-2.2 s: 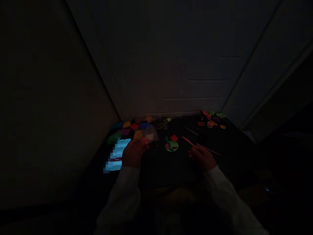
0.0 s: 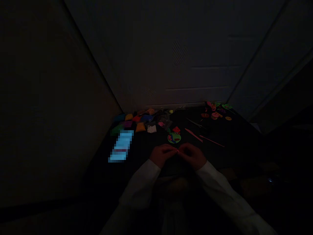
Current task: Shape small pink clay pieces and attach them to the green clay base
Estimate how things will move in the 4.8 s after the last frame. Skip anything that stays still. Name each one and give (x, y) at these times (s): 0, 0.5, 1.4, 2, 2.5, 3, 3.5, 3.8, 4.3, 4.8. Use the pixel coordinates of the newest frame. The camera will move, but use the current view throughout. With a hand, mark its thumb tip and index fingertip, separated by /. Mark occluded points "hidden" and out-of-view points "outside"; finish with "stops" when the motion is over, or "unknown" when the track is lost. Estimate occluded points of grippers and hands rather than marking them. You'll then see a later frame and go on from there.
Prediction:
small pink clay piece: (178, 151) (177, 152) (182, 146) (181, 146) (174, 148) (177, 151) hidden hidden hidden hidden
small pink clay lump: hidden hidden (169, 146) (167, 149) (172, 149) (173, 152) hidden hidden hidden hidden
left hand: (177, 151)/(178, 151) (177, 151)/(178, 151) (169, 146)/(169, 143) (168, 144)/(167, 144) (174, 149)/(172, 147) (173, 147)/(173, 147) (157, 143)/(157, 143) stops
right hand: (178, 154)/(179, 151) (179, 156)/(176, 151) (183, 150)/(179, 145) (183, 149)/(179, 145) (179, 152)/(176, 146) (179, 153)/(179, 151) (181, 171)/(177, 155) (182, 166)/(180, 150) stops

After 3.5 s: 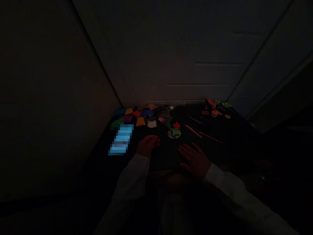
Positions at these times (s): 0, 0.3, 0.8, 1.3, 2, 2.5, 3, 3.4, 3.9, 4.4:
left hand: (158, 137)/(157, 138) (158, 137)/(157, 138) (159, 137)/(158, 138) (160, 138)/(159, 138) (160, 138)/(160, 139) (159, 138)/(160, 139) (160, 138)/(160, 138) (160, 138)/(160, 139) (166, 143)/(166, 142) (178, 149)/(180, 148)
right hand: (181, 165)/(177, 150) (181, 160)/(180, 144) (182, 162)/(179, 147) (181, 161)/(178, 146) (181, 147)/(181, 146) (182, 157)/(179, 144) (182, 165)/(176, 149) unknown

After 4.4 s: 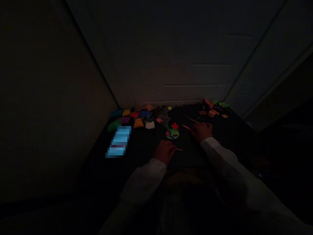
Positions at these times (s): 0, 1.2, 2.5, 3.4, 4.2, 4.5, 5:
pink plastic sculpting knife: (191, 131) (186, 153) (194, 139) stops
left hand: (176, 149)/(178, 149) (177, 150)/(177, 149) (158, 144)/(156, 143) (160, 145)/(158, 145) stops
right hand: (191, 130)/(192, 131) (186, 155)/(185, 155) (184, 149)/(182, 143) (182, 157)/(177, 147) (181, 161)/(178, 149) (184, 154)/(182, 143) (199, 142)/(199, 142)

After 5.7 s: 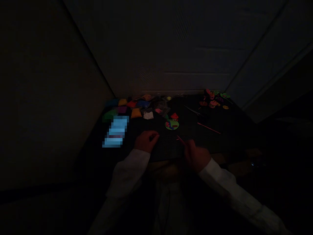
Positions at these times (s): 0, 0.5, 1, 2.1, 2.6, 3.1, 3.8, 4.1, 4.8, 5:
pink plastic sculpting knife: (185, 144) (185, 145) (186, 145) (197, 129) stops
right hand: (185, 149)/(186, 146) (184, 149)/(187, 148) (185, 150)/(185, 146) (183, 141)/(182, 136) (186, 136)/(184, 135) (186, 141)/(183, 136) (185, 143)/(182, 138) (187, 145)/(183, 138) stops

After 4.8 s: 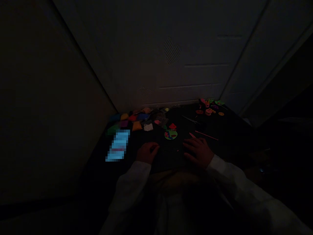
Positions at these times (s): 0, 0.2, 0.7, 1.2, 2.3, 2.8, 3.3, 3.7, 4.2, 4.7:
left hand: (158, 147)/(158, 145) (158, 147)/(158, 145) (158, 147)/(158, 145) (158, 147)/(158, 145) (157, 147)/(157, 142) (157, 146)/(157, 145) (159, 145)/(159, 144) (169, 151)/(168, 149) (174, 155)/(173, 153) (174, 155)/(175, 155)
right hand: (186, 154)/(183, 144) (187, 153)/(183, 146) (182, 160)/(178, 150) (181, 160)/(177, 148) (181, 163)/(178, 151) (191, 151)/(188, 140) (193, 151)/(190, 141) (186, 158)/(181, 149) (180, 158)/(176, 153) (180, 158)/(177, 153)

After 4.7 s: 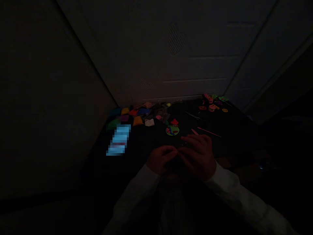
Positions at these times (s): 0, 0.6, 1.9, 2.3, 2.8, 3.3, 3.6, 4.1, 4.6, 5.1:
small pink clay lump: (177, 151) (170, 148) (177, 151) (178, 152) (176, 151) (178, 152) (178, 151) hidden hidden hidden
left hand: (176, 152)/(177, 151) (172, 150)/(171, 149) (176, 151)/(176, 148) (178, 153)/(175, 150) (175, 151)/(173, 148) (177, 151)/(174, 148) (176, 151)/(173, 149) (164, 144)/(161, 142) (158, 141)/(155, 140) (158, 141)/(154, 140)
right hand: (183, 155)/(179, 150) (187, 153)/(185, 150) (182, 156)/(181, 152) (182, 157)/(178, 149) (184, 154)/(182, 151) (181, 156)/(178, 149) (182, 156)/(179, 152) (188, 143)/(184, 142) (194, 137)/(195, 138) (196, 135)/(196, 137)

